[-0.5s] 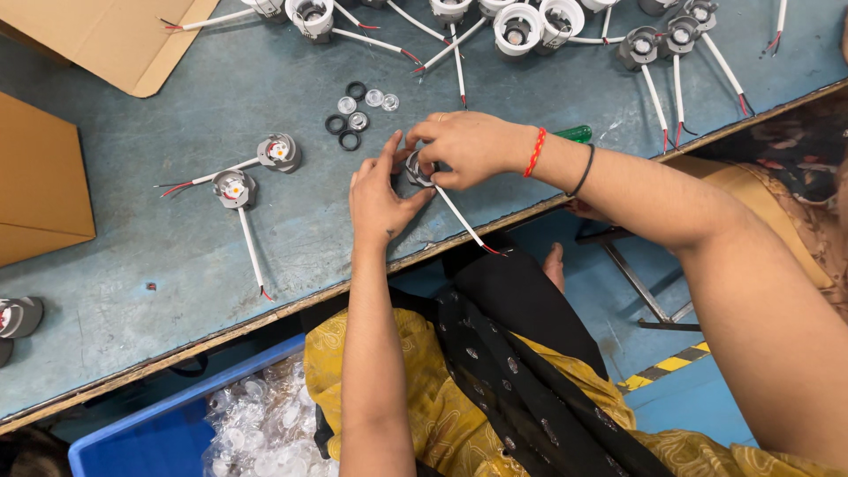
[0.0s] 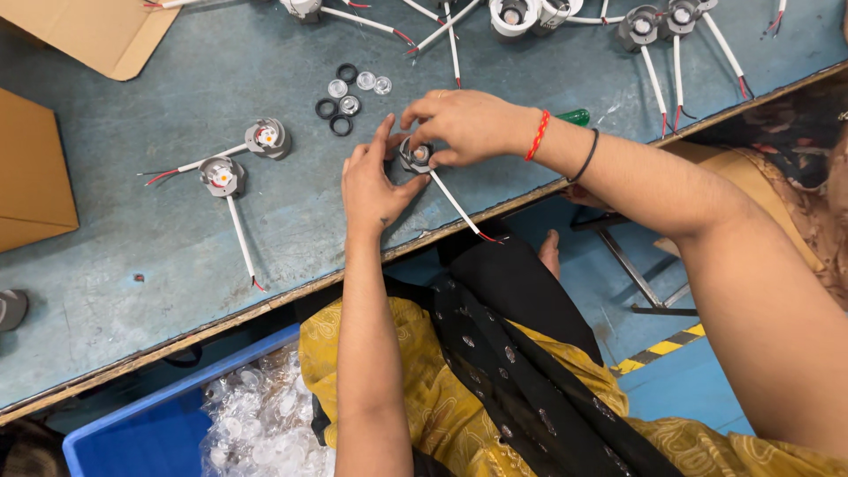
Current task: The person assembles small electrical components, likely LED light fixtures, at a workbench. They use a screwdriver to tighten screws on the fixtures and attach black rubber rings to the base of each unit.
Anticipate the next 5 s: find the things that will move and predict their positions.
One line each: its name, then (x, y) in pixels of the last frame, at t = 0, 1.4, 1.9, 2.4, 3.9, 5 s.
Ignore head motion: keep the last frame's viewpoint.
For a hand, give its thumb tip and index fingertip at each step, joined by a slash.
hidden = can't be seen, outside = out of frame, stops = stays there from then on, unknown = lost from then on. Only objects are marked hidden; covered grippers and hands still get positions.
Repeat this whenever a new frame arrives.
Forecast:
right hand: (439, 165)/(416, 149) (428, 156)/(413, 150) (423, 162)/(423, 140) (428, 158)/(422, 157) (412, 158)/(394, 161) (404, 156)/(395, 156)

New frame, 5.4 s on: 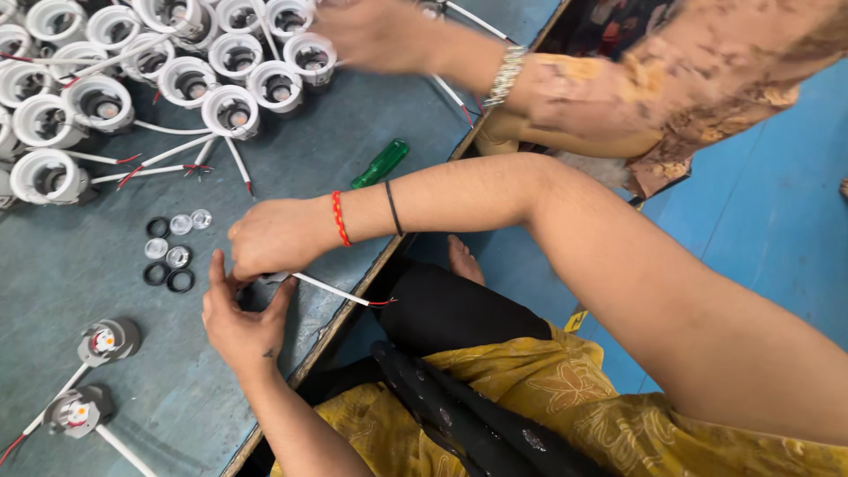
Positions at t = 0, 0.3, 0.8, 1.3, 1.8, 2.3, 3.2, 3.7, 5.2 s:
grey LED fixture with white cable: (269, 277) (269, 274) (270, 261) (268, 262) (270, 261) (269, 262) (272, 267) (272, 267) (170, 336)
left hand: (295, 277)/(213, 243) (293, 275)/(213, 241) (293, 273)/(211, 238) (291, 273)/(208, 238) (292, 272)/(208, 237) (292, 272)/(208, 237) (294, 274)/(209, 239) (295, 279)/(210, 244) (123, 365)/(124, 307)
right hand: (260, 278)/(258, 275) (268, 264)/(251, 271) (273, 258)/(261, 251) (274, 257)/(250, 266) (272, 254)/(247, 267) (273, 256)/(247, 270) (273, 251)/(257, 250) (272, 260)/(249, 273) (391, 188)/(379, 168)

